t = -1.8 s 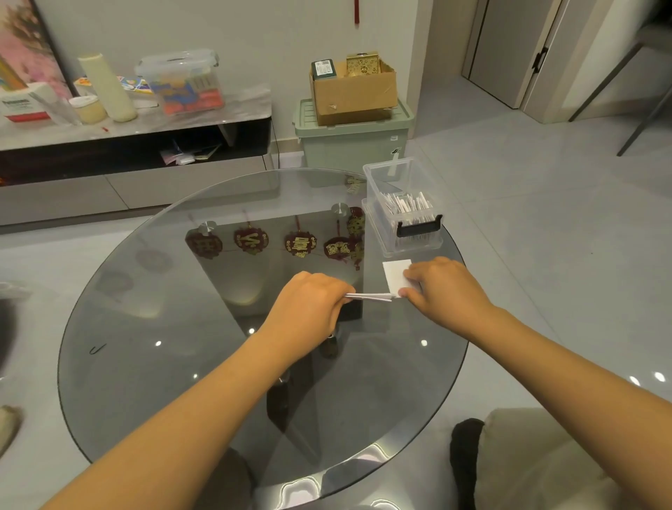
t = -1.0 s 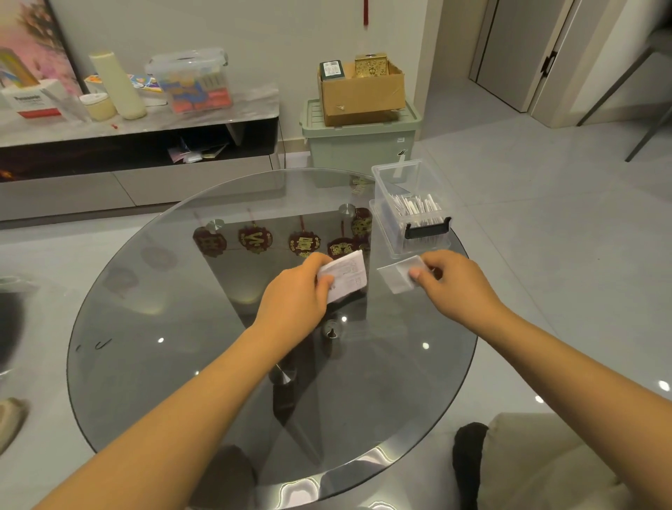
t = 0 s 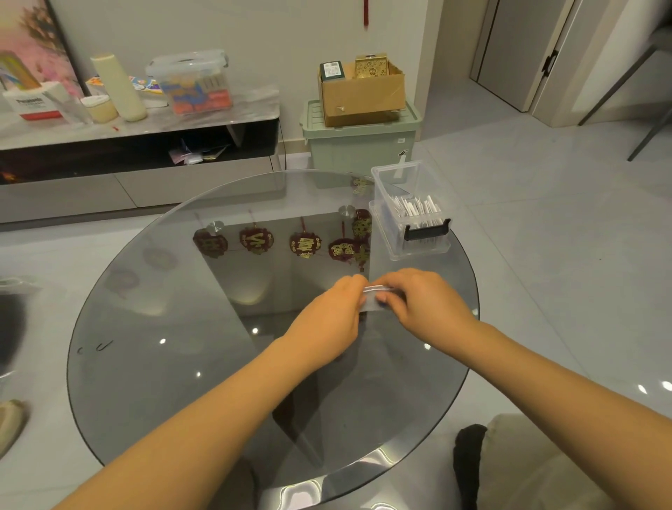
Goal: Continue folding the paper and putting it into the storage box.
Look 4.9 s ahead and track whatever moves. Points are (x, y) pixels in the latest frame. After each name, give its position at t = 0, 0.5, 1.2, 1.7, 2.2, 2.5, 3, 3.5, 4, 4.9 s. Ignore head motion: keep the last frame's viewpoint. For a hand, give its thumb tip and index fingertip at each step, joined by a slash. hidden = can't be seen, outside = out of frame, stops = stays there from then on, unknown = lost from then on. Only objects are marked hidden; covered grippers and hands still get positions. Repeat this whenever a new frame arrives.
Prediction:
stack of folded white papers: (374, 297) (416, 196) (403, 196) (336, 229) (336, 228) (330, 230) (326, 236) (327, 255) stops
clear plastic storage box: (411, 209) (411, 209) (356, 223) (311, 277) stops
left hand: (363, 294)/(362, 299) (390, 199)/(402, 171) (364, 236)/(375, 240) (359, 302)/(347, 275) (358, 303)/(341, 254) (359, 302)/(341, 261) (360, 304)/(339, 274) (359, 301)/(345, 261) (355, 296)/(344, 242) (355, 296)/(344, 241)
right hand: (379, 288)/(373, 291) (442, 195)/(428, 198) (420, 192)/(410, 192) (355, 223)/(345, 220) (354, 223)/(347, 219) (350, 229)/(342, 220) (345, 229)/(335, 224) (351, 245)/(340, 243) (353, 243)/(345, 235) (352, 252)/(350, 226)

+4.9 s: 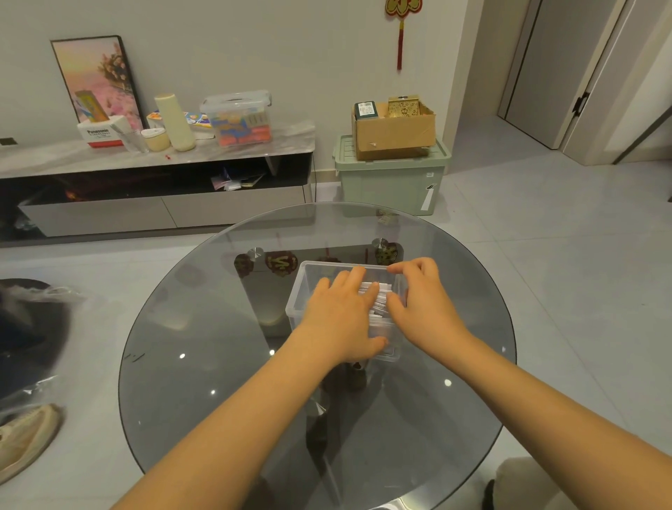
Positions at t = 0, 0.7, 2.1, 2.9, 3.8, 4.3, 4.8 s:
stack of folded white papers: (373, 287) (373, 287) (347, 267) hidden hidden hidden hidden
clear plastic storage box: (348, 306) (347, 305) (329, 288) (278, 276) (332, 294) stops
clear plastic lid: hidden hidden (346, 336) (357, 320) (402, 298) (329, 266) (327, 273)
left hand: (391, 331)/(381, 276) (380, 327)/(360, 301) (320, 305)/(333, 295) (272, 288)/(282, 278) (356, 309)/(356, 286) (281, 270)/(291, 273) (281, 268)/(287, 271)
right hand: (389, 287)/(387, 262) (388, 286)/(389, 259) (393, 273)/(382, 247) (384, 326)/(388, 328) (437, 258)/(431, 261) (375, 261)/(367, 243) (371, 257)/(361, 250)

